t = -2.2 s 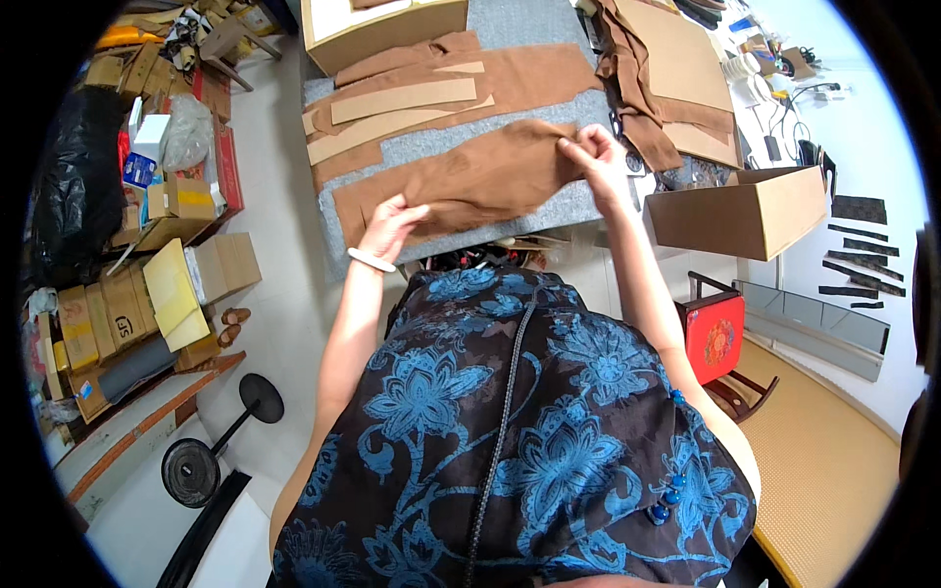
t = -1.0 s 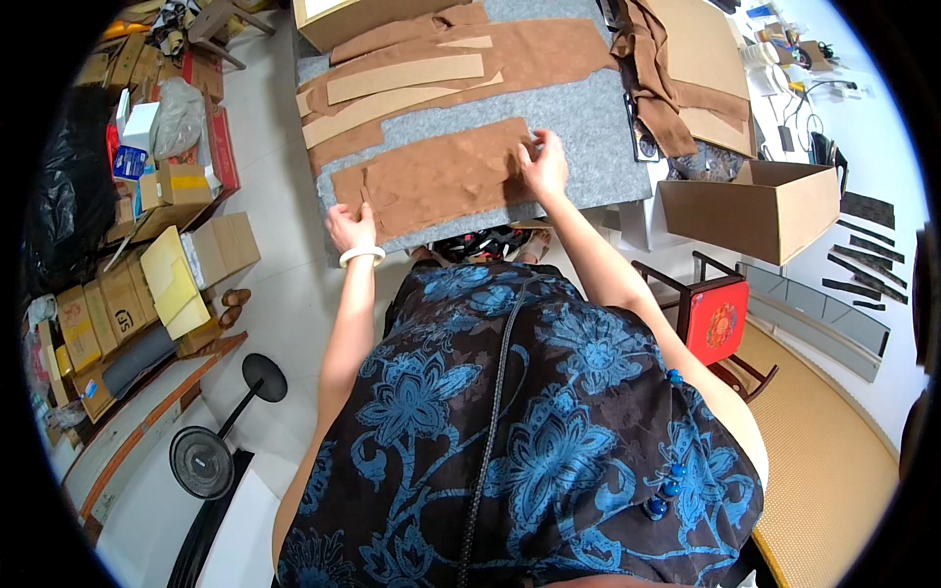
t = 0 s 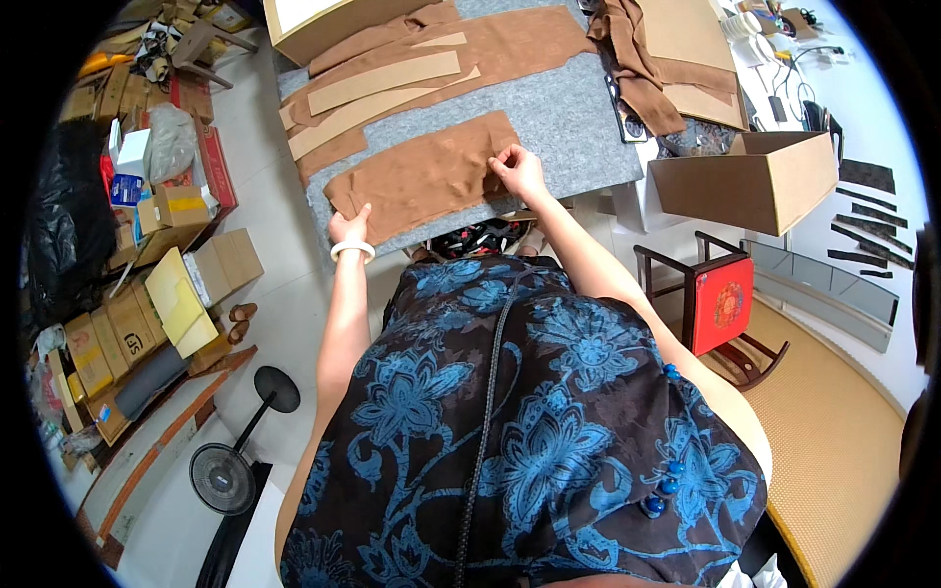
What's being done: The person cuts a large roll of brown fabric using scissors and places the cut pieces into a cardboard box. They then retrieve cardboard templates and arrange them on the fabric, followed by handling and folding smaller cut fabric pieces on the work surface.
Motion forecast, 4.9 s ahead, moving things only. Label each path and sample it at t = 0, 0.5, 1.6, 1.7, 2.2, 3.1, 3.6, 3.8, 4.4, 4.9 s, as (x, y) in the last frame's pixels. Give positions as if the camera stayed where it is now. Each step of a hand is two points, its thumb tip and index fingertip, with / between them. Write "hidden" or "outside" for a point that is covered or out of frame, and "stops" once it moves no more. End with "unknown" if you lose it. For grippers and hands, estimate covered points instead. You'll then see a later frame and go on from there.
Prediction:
long brown fabric piece: (423, 173) (465, 157) (483, 147) (481, 142) (450, 154) (469, 163) (481, 156) (473, 162) (512, 152) (491, 156)
small brown fabric scrap: hidden hidden hidden hidden hidden (427, 136) (315, 197) (352, 187) hidden hidden
left hand: (368, 205)/(356, 208) (458, 165)/(436, 150) (435, 152)/(448, 153) (439, 151)/(462, 153) (403, 163)/(417, 158) (409, 149)/(408, 141) (307, 204)/(308, 197) (336, 194)/(338, 189) (438, 165)/(450, 154) (441, 174)/(439, 174)
right hand: (488, 163)/(502, 164) (509, 164)/(517, 162) (448, 162)/(461, 142) (464, 150)/(467, 142) (477, 136)/(457, 132) (510, 152)/(515, 148) (443, 183)/(451, 182) (479, 169)/(483, 173) (600, 134)/(599, 138) (535, 136)/(536, 135)

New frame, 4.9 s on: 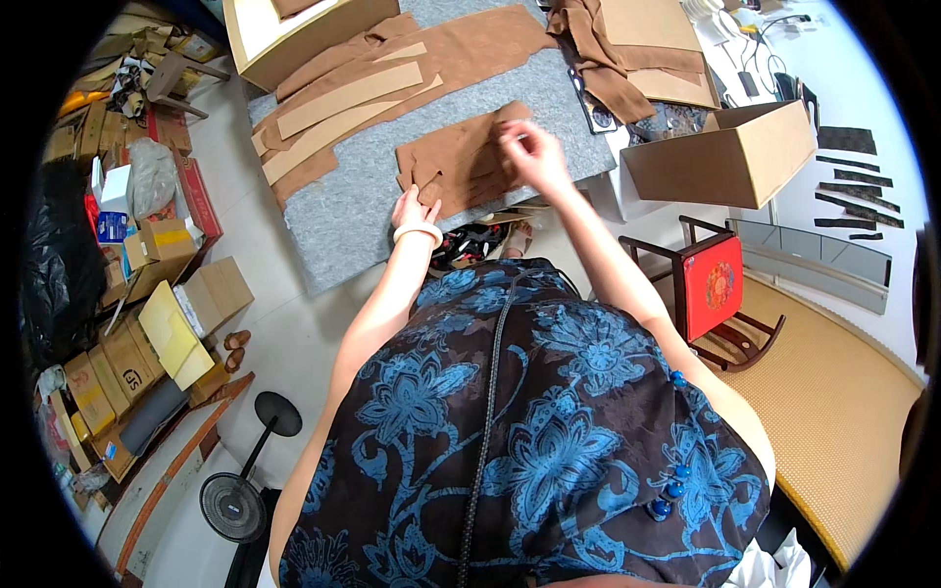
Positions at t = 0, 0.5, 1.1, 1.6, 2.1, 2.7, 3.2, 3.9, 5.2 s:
long brown fabric piece: (462, 162) (461, 163) (460, 160) (469, 157) (453, 162) (444, 169) (469, 150) (490, 177) (490, 177)
bunch of brown fabric offcuts: (344, 54) (344, 54) (344, 54) (344, 54) (344, 54) (344, 54) (344, 54) (348, 60) (446, 179)
left hand: (415, 185)/(414, 186) (406, 193)/(398, 187) (428, 183)/(423, 174) (434, 174)/(433, 171) (395, 192)/(393, 192) (423, 182)/(410, 179) (496, 167)/(471, 161) (360, 245)/(361, 243) (416, 179)/(427, 169)
right hand: (504, 137)/(505, 136) (534, 124)/(532, 128) (505, 133)/(508, 136) (522, 127)/(523, 132) (430, 192)/(430, 181) (479, 168)/(490, 163) (519, 150)/(512, 159) (332, 70)/(339, 65) (482, 146)/(474, 152)

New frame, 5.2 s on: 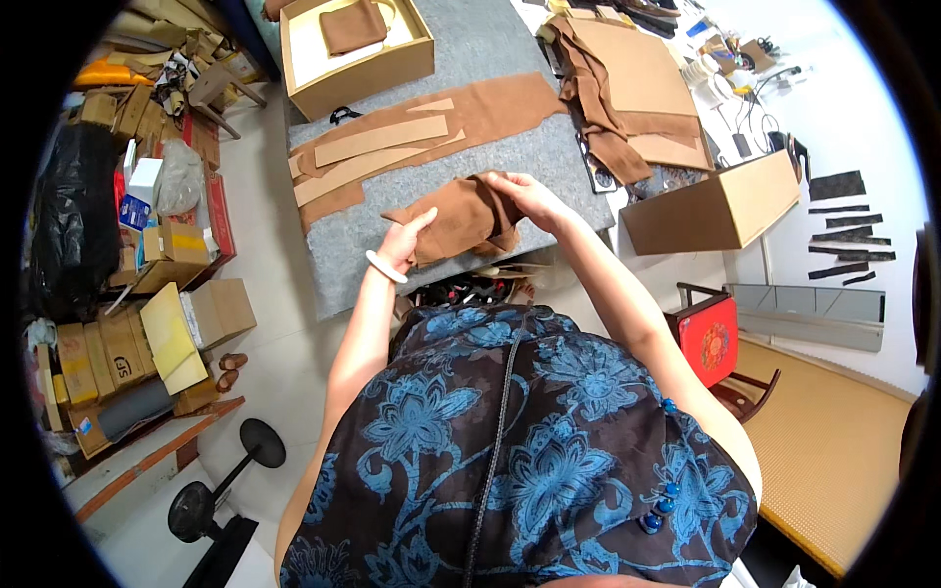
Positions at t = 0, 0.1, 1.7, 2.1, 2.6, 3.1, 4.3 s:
long brown fabric piece: (507, 232) (507, 232) (507, 232) (486, 201) (456, 199) (454, 224) (649, 490)
bunch of brown fabric offcuts: (456, 216) (451, 219) (453, 261) (420, 239) (410, 249) (410, 249) (633, 474)
left hand: (430, 209)/(440, 202) (429, 218)/(436, 208) (390, 266)/(416, 249) (385, 209)/(400, 189) (378, 281)/(384, 268) (369, 288)/(374, 281) (539, 286)/(537, 288)
right hand: (490, 185)/(483, 191) (486, 202)/(483, 203) (509, 243)/(505, 236) (496, 205)/(525, 196) (457, 209)/(463, 191) (455, 237)/(473, 215) (654, 496)/(659, 496)

